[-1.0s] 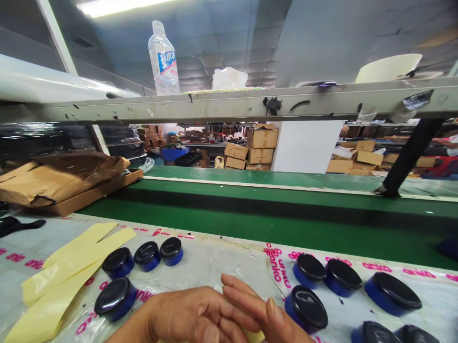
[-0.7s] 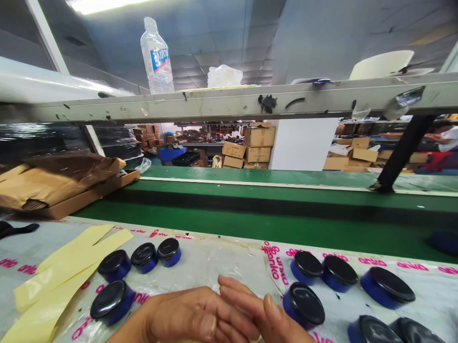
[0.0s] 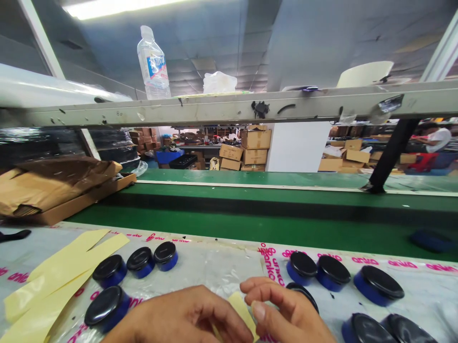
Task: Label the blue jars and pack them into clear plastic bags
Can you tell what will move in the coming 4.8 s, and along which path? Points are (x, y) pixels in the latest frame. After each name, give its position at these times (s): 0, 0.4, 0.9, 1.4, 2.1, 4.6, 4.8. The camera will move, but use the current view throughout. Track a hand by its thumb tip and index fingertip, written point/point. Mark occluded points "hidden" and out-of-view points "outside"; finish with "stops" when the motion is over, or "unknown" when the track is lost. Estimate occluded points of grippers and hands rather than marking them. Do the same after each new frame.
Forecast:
blue jar with black lid: (303, 296) (303, 296) (303, 296) (303, 296) (303, 296) (251, 281) (252, 281)
left hand: outside outside (264, 327)/outside (265, 304)/(268, 339) (292, 322)/(294, 268) (251, 303)/(250, 251) (249, 301)/(250, 252)

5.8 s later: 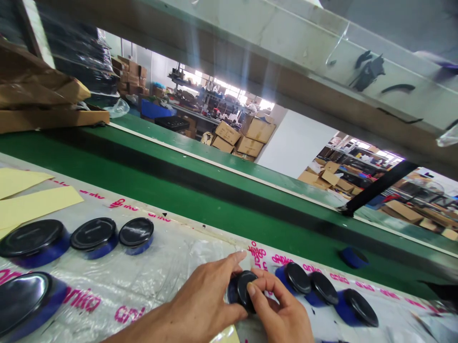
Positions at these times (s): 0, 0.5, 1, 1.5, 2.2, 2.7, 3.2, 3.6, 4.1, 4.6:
blue jar with black lid: (244, 291) (245, 291) (245, 301) (245, 301) (245, 301) (245, 301) (245, 301) hidden hidden hidden
blue jar with black lid: (294, 279) (294, 279) (294, 279) (294, 279) (294, 279) (294, 279) (292, 270) (287, 257) (288, 260) (291, 261)
left hand: (236, 314)/(244, 253) (246, 312)/(248, 259) (267, 288)/(267, 316) (266, 290)/(266, 319) (267, 286)/(273, 305) (286, 288)/(297, 248) (289, 283)/(305, 247) (278, 266)/(291, 224) (285, 266)/(291, 222) (284, 266)/(292, 225)
right hand: (250, 282)/(251, 292) (253, 274)/(250, 278) (266, 280)/(259, 287) (268, 280)/(267, 298) (270, 281)/(269, 301) (348, 262)/(332, 263) (330, 263)/(318, 269) (307, 256)/(300, 269) (300, 256)/(291, 268) (302, 257)/(295, 267)

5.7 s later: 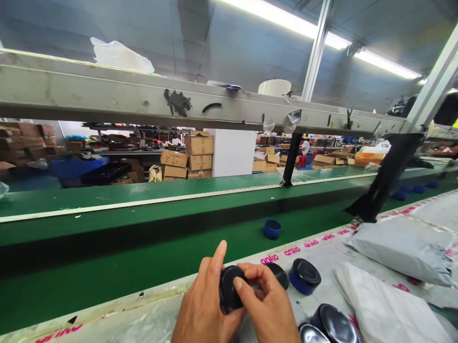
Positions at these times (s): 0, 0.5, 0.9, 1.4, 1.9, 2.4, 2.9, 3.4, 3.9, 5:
blue jar with black lid: (231, 288) (233, 303) (232, 328) (232, 328) (232, 328) hidden hidden hidden hidden hidden
blue jar with black lid: (277, 276) (277, 276) (277, 276) (277, 276) (277, 276) (271, 261) (271, 260) (271, 262) (274, 265) (286, 292)
left hand: (230, 296)/(223, 244) (233, 332)/(227, 251) (246, 296)/(255, 296) (246, 281)/(257, 304) (271, 298)/(266, 250) (269, 274)/(274, 248) (269, 274)/(264, 230) (272, 275)/(264, 232) (271, 277)/(267, 235) (304, 269)/(307, 293)
right hand: (238, 277)/(238, 280) (248, 265)/(246, 274) (248, 267)/(241, 271) (248, 275)/(250, 294) (303, 242)/(299, 248) (291, 249)/(284, 248) (282, 254)/(272, 256) (280, 255)/(277, 265) (280, 258)/(280, 254) (288, 252)/(279, 258)

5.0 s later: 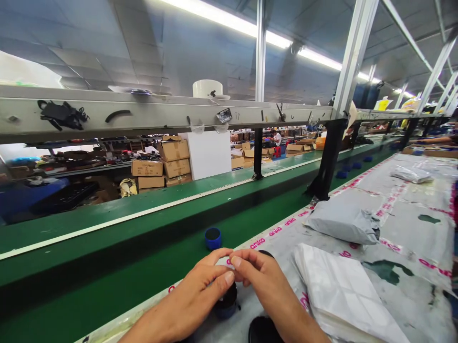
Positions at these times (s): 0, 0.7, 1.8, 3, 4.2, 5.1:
left hand: (239, 274)/(246, 297) (239, 263)/(255, 263) (259, 264)/(262, 245) (265, 267)/(265, 246) (265, 263)/(263, 246) (282, 296)/(292, 311)
right hand: (233, 257)/(228, 264) (235, 259)/(232, 273) (270, 244)/(264, 244) (269, 248)/(267, 255) (281, 237)/(277, 241) (266, 271)/(271, 285)

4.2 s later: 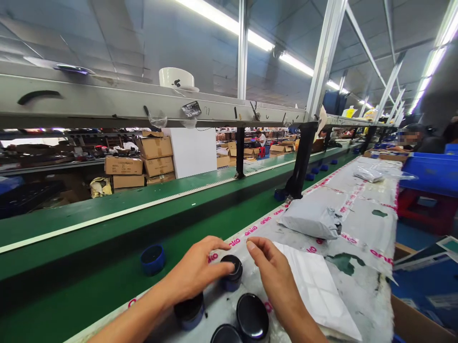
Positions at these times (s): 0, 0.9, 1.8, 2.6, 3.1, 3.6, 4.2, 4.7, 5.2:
blue jar with black lid: (252, 317) (252, 317) (253, 321) (255, 301) (254, 305) (253, 308) (255, 312) (253, 314) (254, 319)
left hand: (232, 269)/(232, 250) (235, 311)/(247, 325) outside/(253, 285) (255, 319)/(247, 259) (253, 324)/(246, 261) (254, 320)/(247, 263) (250, 321)/(249, 267) (251, 333)/(246, 265) outside/(246, 284)
right hand: (249, 240)/(246, 243) (226, 280)/(231, 295) (281, 288)/(273, 284) (272, 306)/(266, 315) (259, 303)/(255, 311) (256, 306)/(254, 310) (258, 304)/(257, 313) (261, 300)/(261, 297) (273, 293)/(266, 291)

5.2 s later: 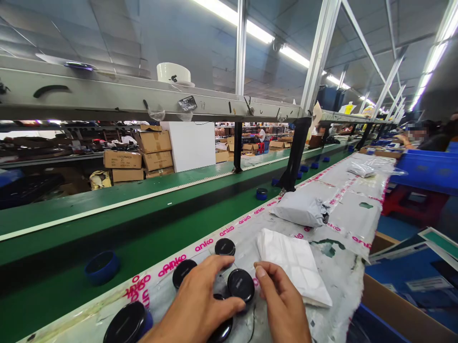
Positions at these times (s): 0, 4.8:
left hand: (237, 306)/(235, 261) outside/(214, 328)
right hand: (258, 266)/(253, 267) (218, 313)/(220, 300)

